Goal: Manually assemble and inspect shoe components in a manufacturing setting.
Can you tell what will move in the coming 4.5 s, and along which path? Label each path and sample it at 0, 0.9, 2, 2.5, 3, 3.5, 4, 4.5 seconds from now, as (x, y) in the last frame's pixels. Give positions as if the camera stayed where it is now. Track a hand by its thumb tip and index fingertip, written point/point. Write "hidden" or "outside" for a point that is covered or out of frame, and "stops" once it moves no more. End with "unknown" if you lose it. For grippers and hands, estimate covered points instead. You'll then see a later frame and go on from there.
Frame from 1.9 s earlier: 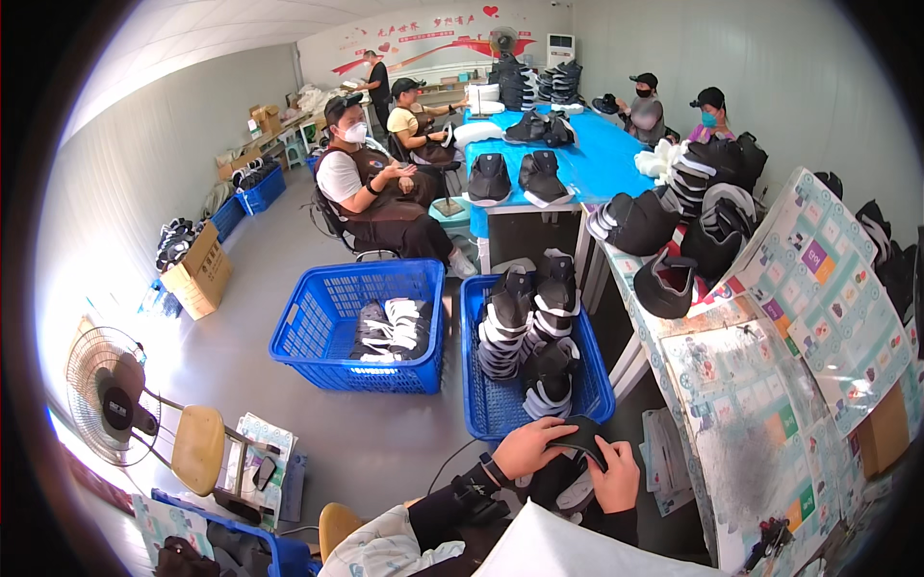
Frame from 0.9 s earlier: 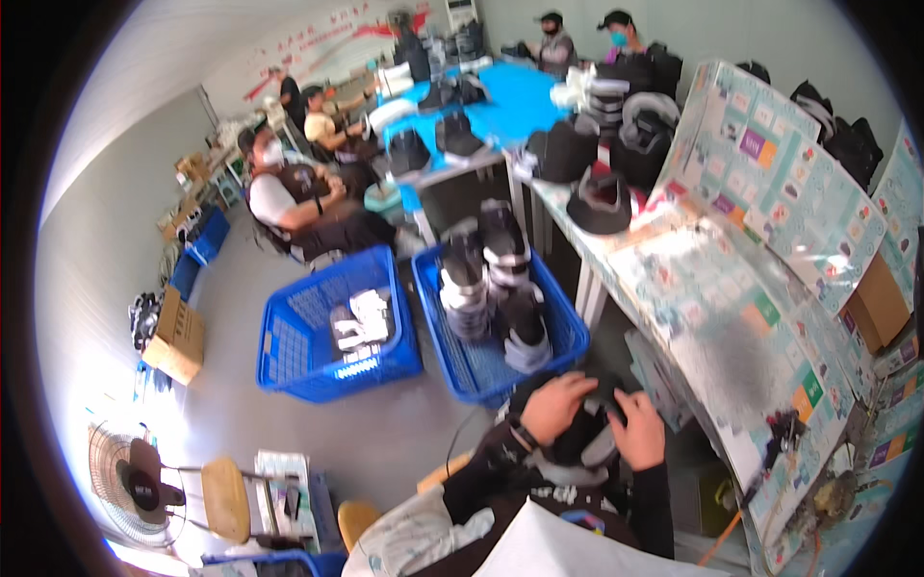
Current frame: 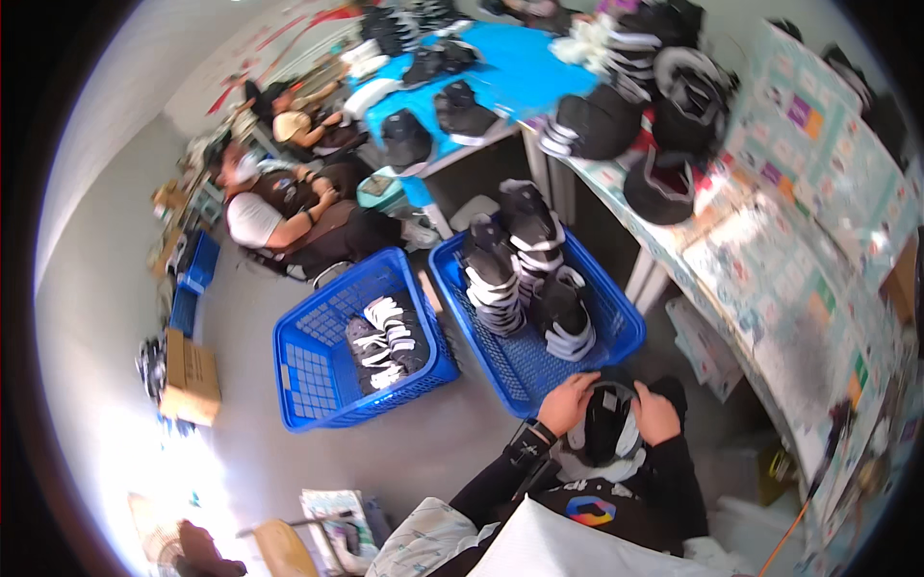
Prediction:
black shoe upper with white trim: (608, 426) (601, 430) (567, 405) (574, 415) (585, 362) (634, 426) (630, 436) (626, 431)
left hand: (591, 389)/(598, 371) (580, 391)/(591, 374) (530, 361)/(540, 338) (547, 375)/(554, 355) (503, 372)/(519, 339) (621, 387)/(624, 369) (624, 391)/(621, 385) (596, 382)/(595, 382)
right hand: (633, 400)/(639, 380) (837, 343)/(825, 280) (665, 401)/(665, 309) (797, 292)/(763, 226) (515, 430)/(502, 336) (659, 385)/(659, 370) (671, 392)/(673, 388) (778, 374)/(809, 346)

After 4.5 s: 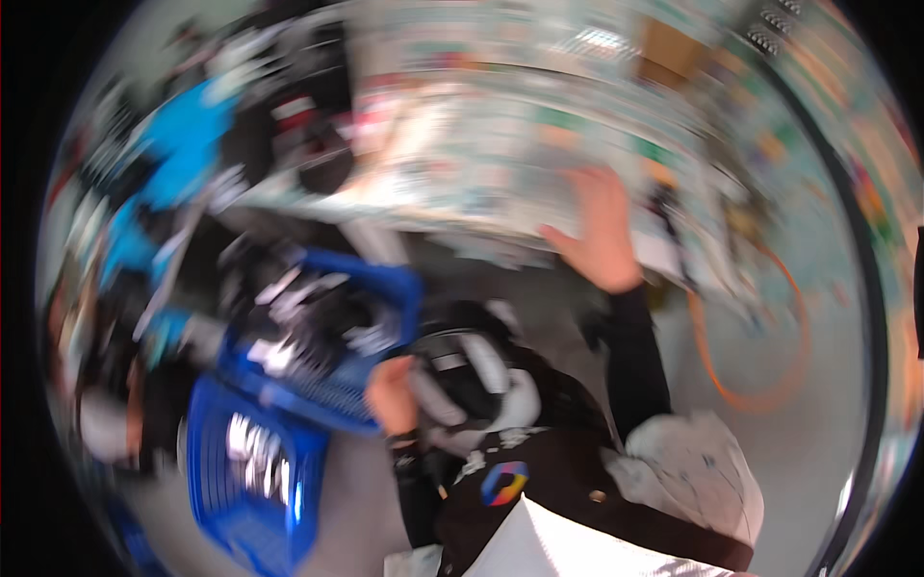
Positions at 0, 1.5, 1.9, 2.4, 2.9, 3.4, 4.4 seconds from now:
black shoe upper with white trim: (468, 375) (474, 384) (455, 401) (462, 385) (476, 380) stops
left hand: (404, 359)/(405, 358) (416, 352)/(418, 350) (399, 368)/(398, 366) (412, 357)/(408, 360) (421, 349)/(428, 361) (425, 344)/(431, 358) (422, 351)/(431, 363)
right hand: (559, 228)/(575, 181) (818, 390)/(821, 375) (578, 320)/(555, 278) (462, 334)/(462, 325) (485, 328)/(487, 321) (502, 327)/(505, 322) (495, 335)/(489, 327)

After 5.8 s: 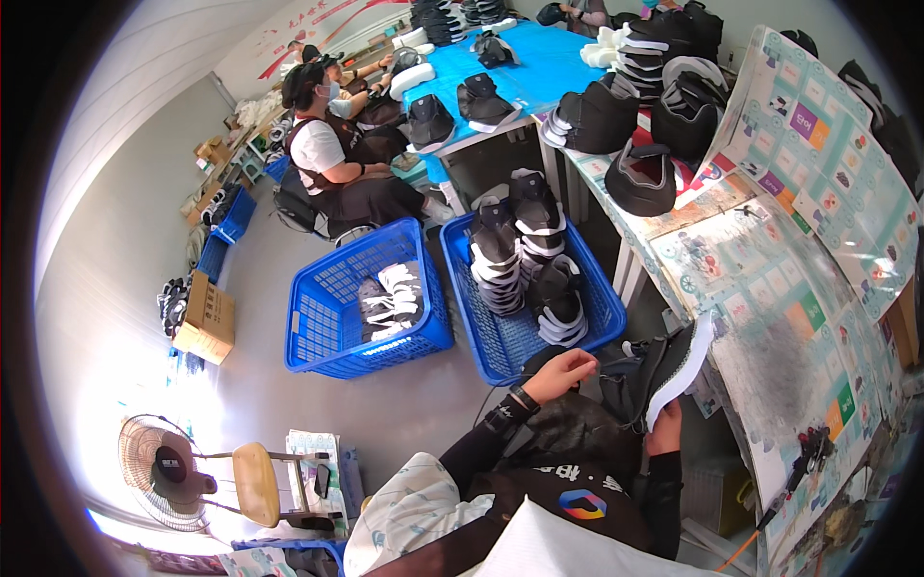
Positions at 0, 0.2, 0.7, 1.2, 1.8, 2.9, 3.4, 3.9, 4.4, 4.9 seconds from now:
black shoe upper with white trim: (657, 375) (630, 371) (639, 373) (629, 375) (632, 373) (633, 372) (629, 373) (631, 375) (614, 376) (608, 384)
left hand: (589, 361)/(595, 360) (572, 368)/(565, 350) (568, 391)/(565, 352) (569, 391)/(566, 352) unknown
right hand: (651, 398)/(656, 381) (640, 401)/(640, 386) (640, 398)/(632, 392) (636, 401)/(631, 395) (633, 401)/(633, 392) (634, 399)/(635, 390) (635, 400)/(634, 392) (633, 403)/(632, 393) (624, 392)/(629, 374) (614, 382)/(621, 364)

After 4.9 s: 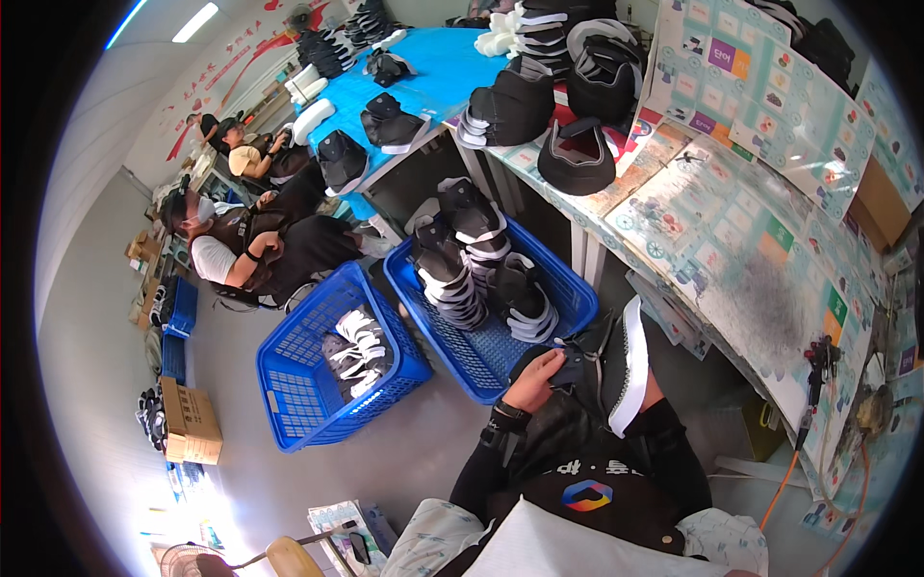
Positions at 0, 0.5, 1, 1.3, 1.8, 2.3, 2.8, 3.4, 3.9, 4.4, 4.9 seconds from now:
black shoe upper with white trim: (602, 369) (600, 331) (592, 339) (555, 330) (558, 330) (609, 349) (619, 336) (612, 348) (616, 356) (607, 350) (618, 321)
left hand: (555, 348)/(572, 350) (551, 325)/(559, 316) (535, 339)/(557, 332) (500, 344)/(522, 332) (497, 350)/(517, 334) (545, 349)/(570, 335) (496, 357)/(477, 343) (538, 357)/(568, 359) (553, 369)/(558, 380) (432, 347)/(419, 311) (495, 400)/(472, 374)
right hand: (606, 364)/(607, 344) (609, 368)/(607, 356) (622, 365)/(620, 351) (622, 349)/(619, 338) (657, 350)/(650, 346) (634, 370)/(633, 353) (635, 357)/(635, 351) (633, 362)/(633, 356) (629, 366)/(629, 355) (622, 369)/(621, 360) (628, 365)/(626, 345)

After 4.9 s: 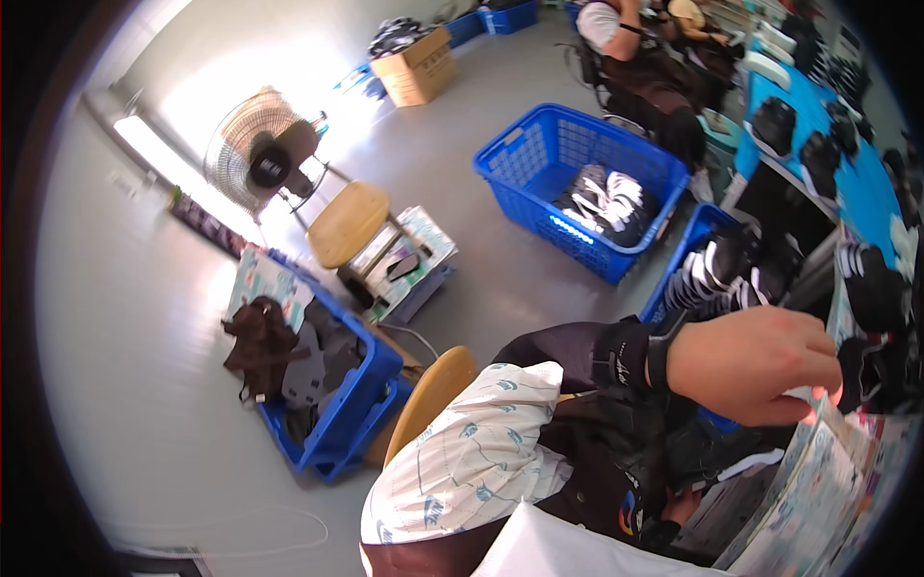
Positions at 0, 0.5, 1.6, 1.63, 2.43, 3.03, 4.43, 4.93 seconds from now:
left hand: (797, 410)/(825, 386) (776, 382)/(793, 358) (773, 394)/(784, 379) (772, 396)/(784, 381) (768, 417)/(778, 402) (761, 417)/(772, 407) (754, 359)/(774, 345) unknown

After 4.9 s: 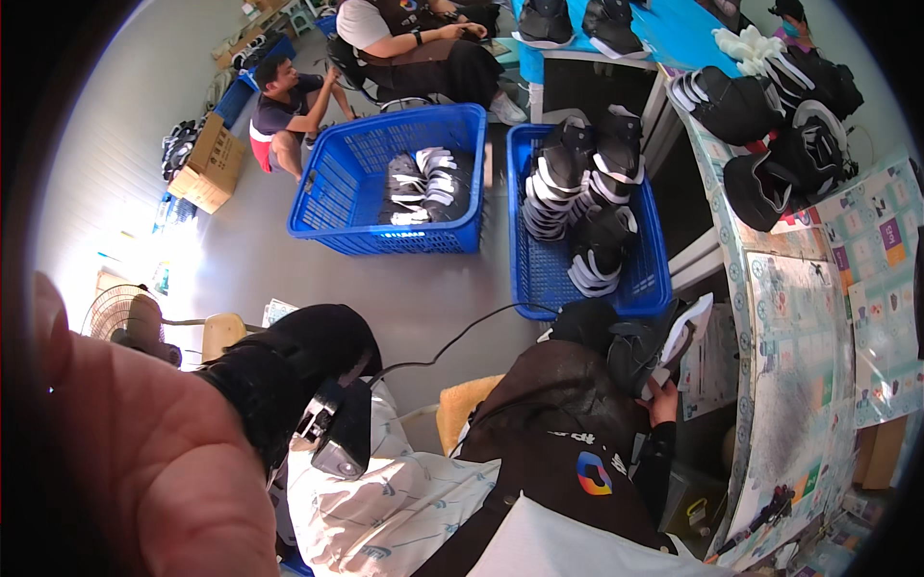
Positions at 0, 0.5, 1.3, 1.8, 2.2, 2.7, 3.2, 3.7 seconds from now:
black shoe upper with white trim: (657, 351) (683, 357) (662, 338) (669, 343) (659, 340) stops

